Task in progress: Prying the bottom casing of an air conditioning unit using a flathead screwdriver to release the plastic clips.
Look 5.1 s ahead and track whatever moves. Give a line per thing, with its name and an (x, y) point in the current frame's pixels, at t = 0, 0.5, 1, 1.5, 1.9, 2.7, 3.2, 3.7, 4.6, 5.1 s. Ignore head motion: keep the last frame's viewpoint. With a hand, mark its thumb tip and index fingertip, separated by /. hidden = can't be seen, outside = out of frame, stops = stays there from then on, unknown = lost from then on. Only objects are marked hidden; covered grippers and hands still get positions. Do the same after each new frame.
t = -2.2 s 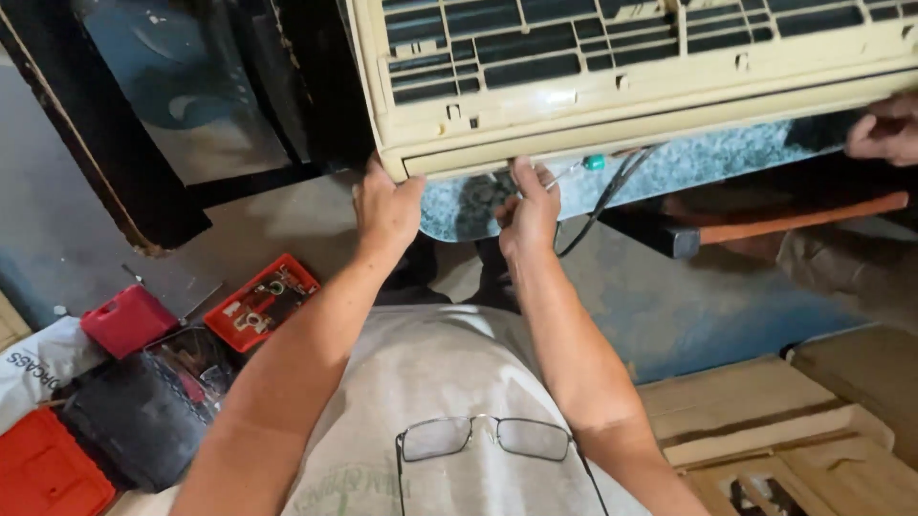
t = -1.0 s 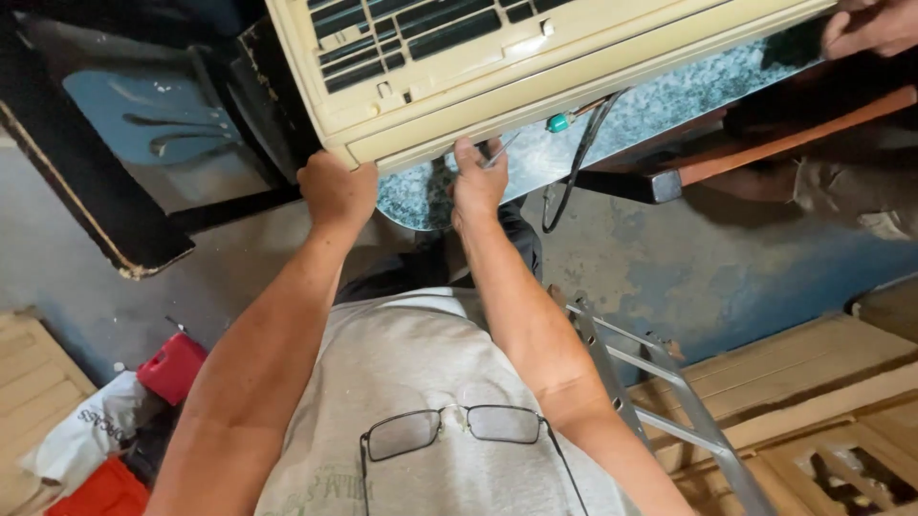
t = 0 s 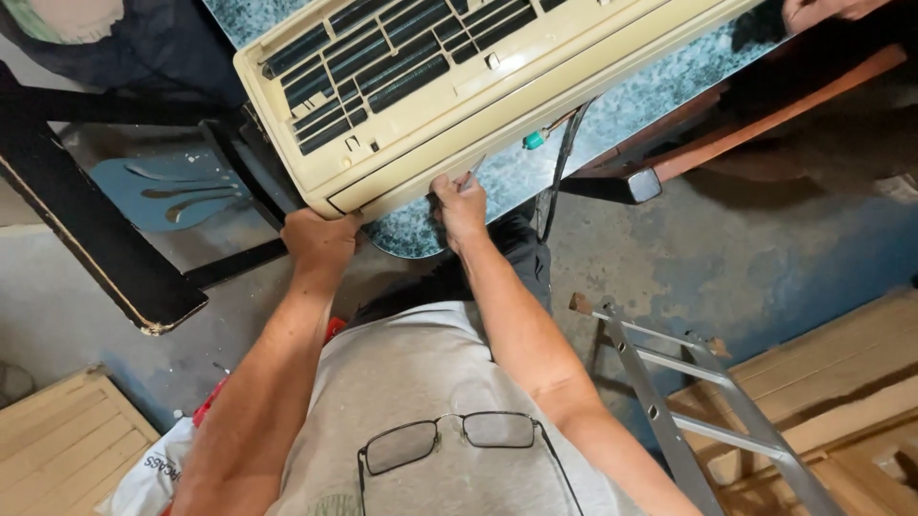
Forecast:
beige air conditioner unit: (538, 36) (542, 36) (544, 17) (314, 82) (263, 148) (277, 152) (260, 167) (268, 175) (312, 150) (313, 154)
thin metal flathead screwdriver: (468, 175) (473, 172) (480, 178) hidden hidden (271, 113) (275, 129) (290, 125) (274, 141) (283, 169)
left hand: (354, 219)/(347, 230) (363, 214)/(354, 227) (345, 207)/(347, 218) (296, 200)/(331, 219) (290, 224)/(318, 223) (309, 224)/(337, 220) (291, 231)/(320, 233) (296, 230)/(324, 237) (366, 224)/(353, 222) (362, 225)/(350, 215)
right hand: (438, 172)/(445, 182) (441, 169)/(447, 184) (450, 172)/(460, 182) (447, 209)/(455, 234) (310, 125)/(317, 122) (251, 87)/(262, 103) (261, 105)/(261, 119) (272, 93)/(271, 96) (254, 113)/(263, 136) (256, 139)/(279, 159)

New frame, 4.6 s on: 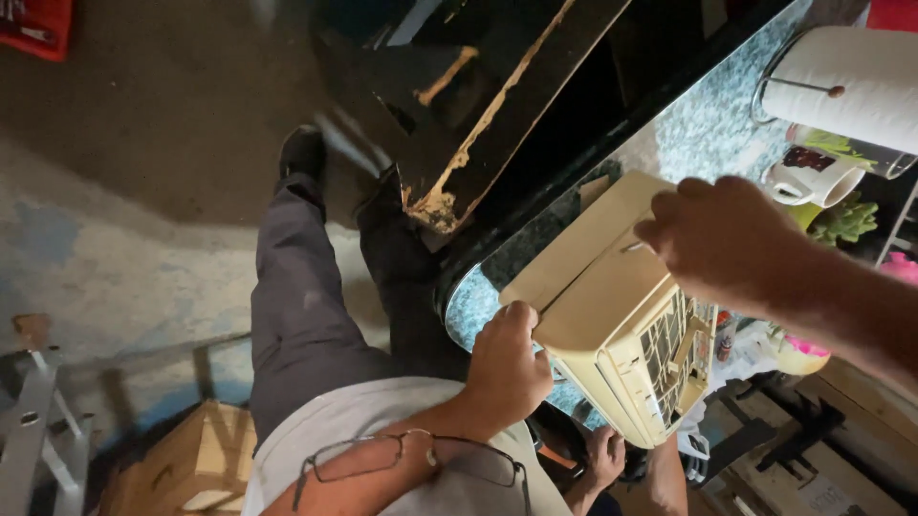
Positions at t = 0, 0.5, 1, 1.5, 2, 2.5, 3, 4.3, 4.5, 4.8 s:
thin metal flathead screwdriver: (635, 247) (605, 259) (608, 263) (599, 262) (611, 243) (585, 239) (656, 194) (659, 211) (658, 207) (651, 193)
left hand: (535, 350)/(532, 332) (536, 351)/(538, 323) (550, 351)/(540, 325) (554, 349)/(543, 321) (560, 353)/(543, 322) (587, 355)/(543, 327) (590, 353)/(536, 337) (591, 349)/(535, 343) stops
right hand: (682, 250)/(644, 235) (661, 261)/(621, 262) (635, 257)/(643, 281) (625, 252)/(630, 257) (645, 234)/(606, 230) (581, 202)/(599, 224) (702, 198)/(660, 176) (701, 240)/(703, 222) (687, 203)/(695, 204) (688, 177)/(679, 177)

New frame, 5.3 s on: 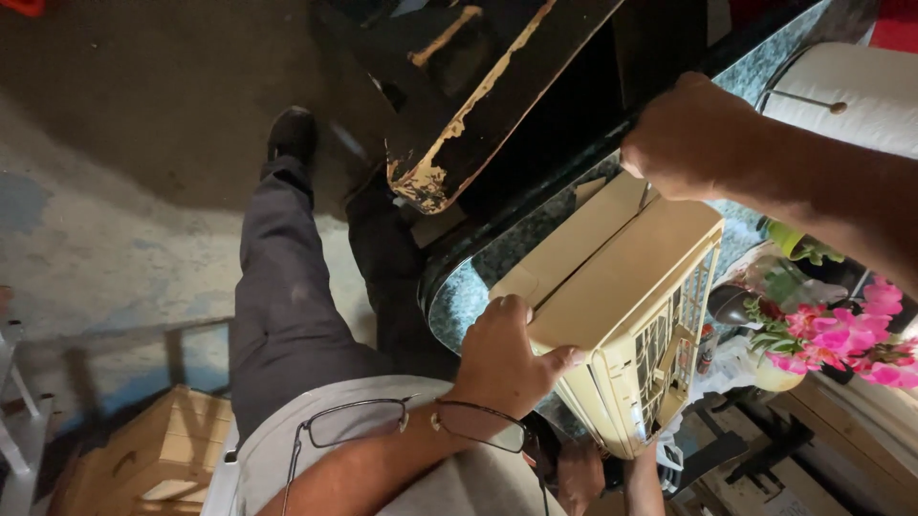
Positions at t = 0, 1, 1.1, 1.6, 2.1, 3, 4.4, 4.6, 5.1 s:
beige air conditioner unit: (620, 315) (625, 310) (626, 310) (621, 313) (623, 318) (623, 317) (632, 324) (644, 336) (706, 396)
thin metal flathead screwdriver: (645, 195) (646, 184) (648, 184) (668, 210) (671, 210) (652, 192) (639, 197) (645, 210) (635, 323)
left hand: (583, 355)/(529, 322) (581, 359)/(536, 326) (585, 357)/(537, 325) (580, 353)/(531, 330) (579, 358)/(517, 345) (578, 351)/(526, 330) (588, 359)/(519, 339) stops
right hand: (677, 162)/(660, 174) (673, 157)/(665, 168) (676, 158)/(664, 172) (715, 198)/(674, 202) (708, 187)/(680, 201) (689, 174)/(645, 178) (668, 160)/(664, 178) (666, 191)/(663, 197) (680, 223)/(667, 215)

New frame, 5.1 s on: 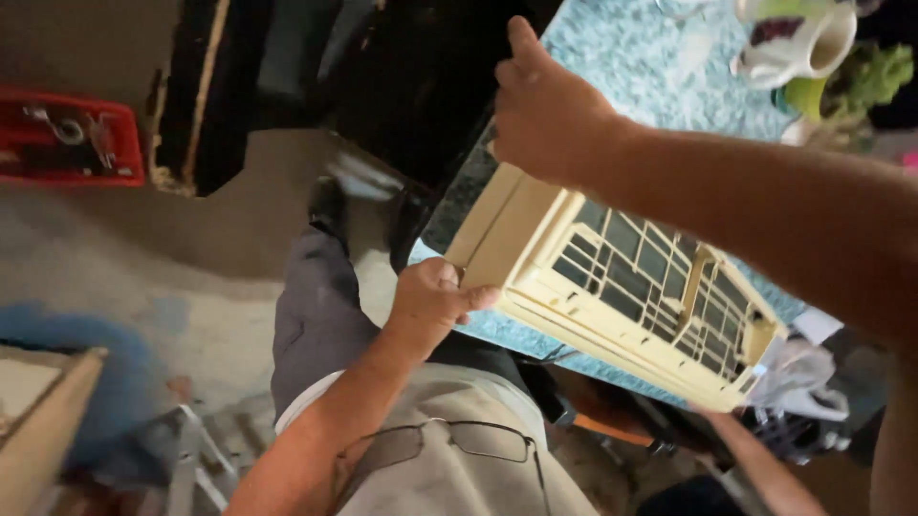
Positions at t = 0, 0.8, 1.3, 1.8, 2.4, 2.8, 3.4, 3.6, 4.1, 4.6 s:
beige air conditioner unit: (638, 294) (691, 329) (669, 353) (644, 336) (641, 321) (654, 334) (657, 325) (653, 315) (695, 346) (653, 320)
thin metal flathead screwdriver: (562, 247) (624, 395) (532, 343) (526, 309) (524, 302) (526, 337) (556, 377) (570, 384) (619, 418) (666, 462)
left hand: (494, 293)/(434, 293) (484, 272)/(459, 275) (505, 288)/(474, 294) (503, 298)/(475, 302) (490, 273)/(468, 281) (497, 292)/(475, 293) (452, 254)/(447, 257) (430, 256)/(428, 259) (476, 320)/(462, 337) (480, 298)/(455, 252)
right hand: (551, 139)/(542, 137) (600, 358)/(587, 363) (566, 338)/(553, 328) (555, 310)/(548, 304) (545, 308)/(538, 296) (559, 334)/(551, 328) (592, 358)/(574, 352) (607, 367)/(587, 359) (657, 403)/(634, 388) (660, 440)/(657, 432)

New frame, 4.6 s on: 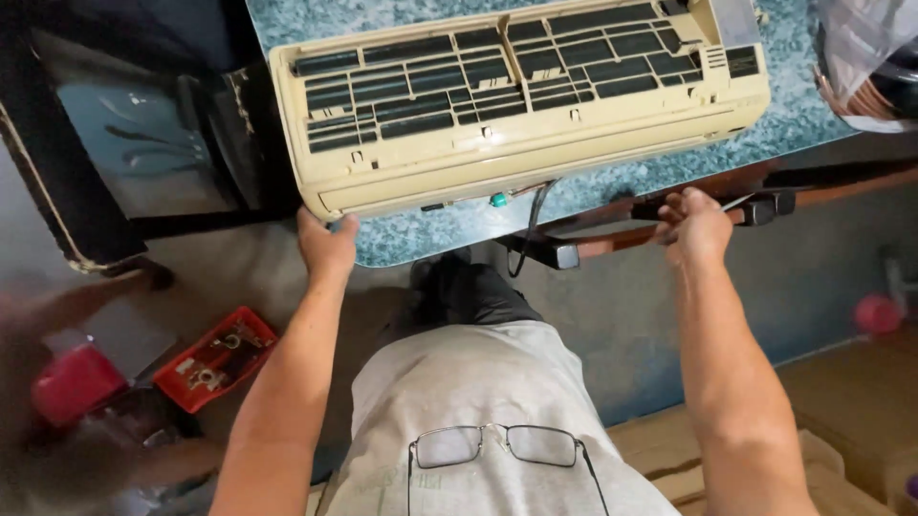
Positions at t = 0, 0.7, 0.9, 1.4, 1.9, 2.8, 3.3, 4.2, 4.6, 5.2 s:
beige air conditioner unit: (524, 107) (517, 102) (510, 105) (512, 119) (528, 122) (516, 122) (505, 120) (506, 107) (491, 110) (549, 100)
thin metal flathead screwdriver: (726, 208) (730, 153) (725, 149) (733, 152) (738, 145) (729, 155) (730, 152) (769, 149) (756, 143) (769, 129)
left hand: (354, 215)/(312, 202) (371, 223)/(324, 193) (382, 215)/(325, 208) (388, 208)/(329, 216) (390, 209)/(313, 215) (392, 209)/(322, 214) (389, 211)/(319, 212) (374, 212)/(351, 217) (579, 189)/(560, 188) (668, 153)/(653, 160)
right hand: (694, 195)/(690, 190) (758, 114)/(735, 116) (750, 106)/(731, 104) (748, 124)/(731, 111) (745, 114)/(722, 102) (738, 115)/(722, 103) (745, 122)/(732, 116) (770, 110)/(750, 117) (736, 104)/(723, 118) (751, 88)/(751, 110)

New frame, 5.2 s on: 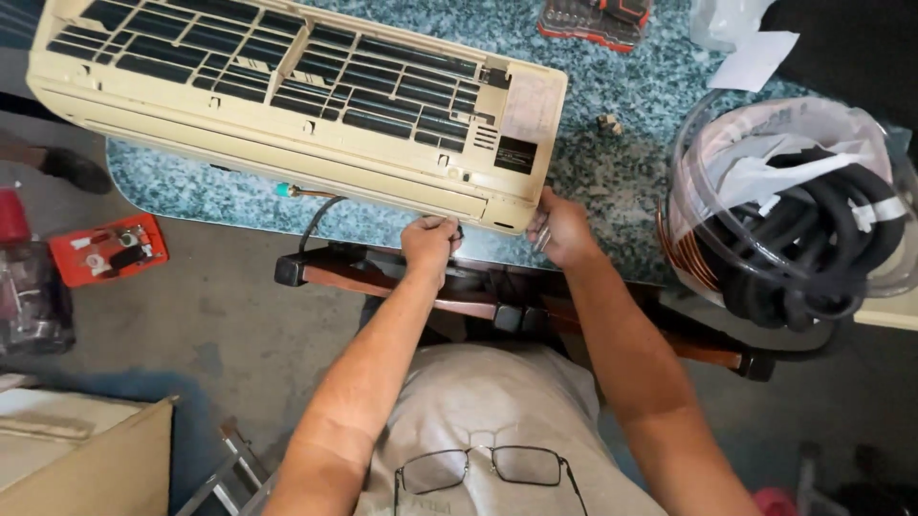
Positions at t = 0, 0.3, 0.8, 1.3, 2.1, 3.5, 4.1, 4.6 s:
beige air conditioner unit: (301, 103) (308, 109) (331, 102) (328, 108) (318, 122) (330, 113) (315, 126) (325, 118)
left hand: (457, 219)/(449, 220) (459, 216)/(450, 221) (461, 208)/(448, 212) (463, 217)/(456, 219) (446, 227)/(438, 234) (449, 228)/(445, 233) (435, 227)/(428, 229) (356, 209)/(337, 199)
right hand: (540, 186)/(530, 209) (534, 196)/(533, 211) (538, 196)/(535, 205) (528, 206)/(525, 210) (533, 188)/(517, 201) (525, 193)/(523, 202) (536, 189)/(530, 205) (539, 188)/(529, 197)

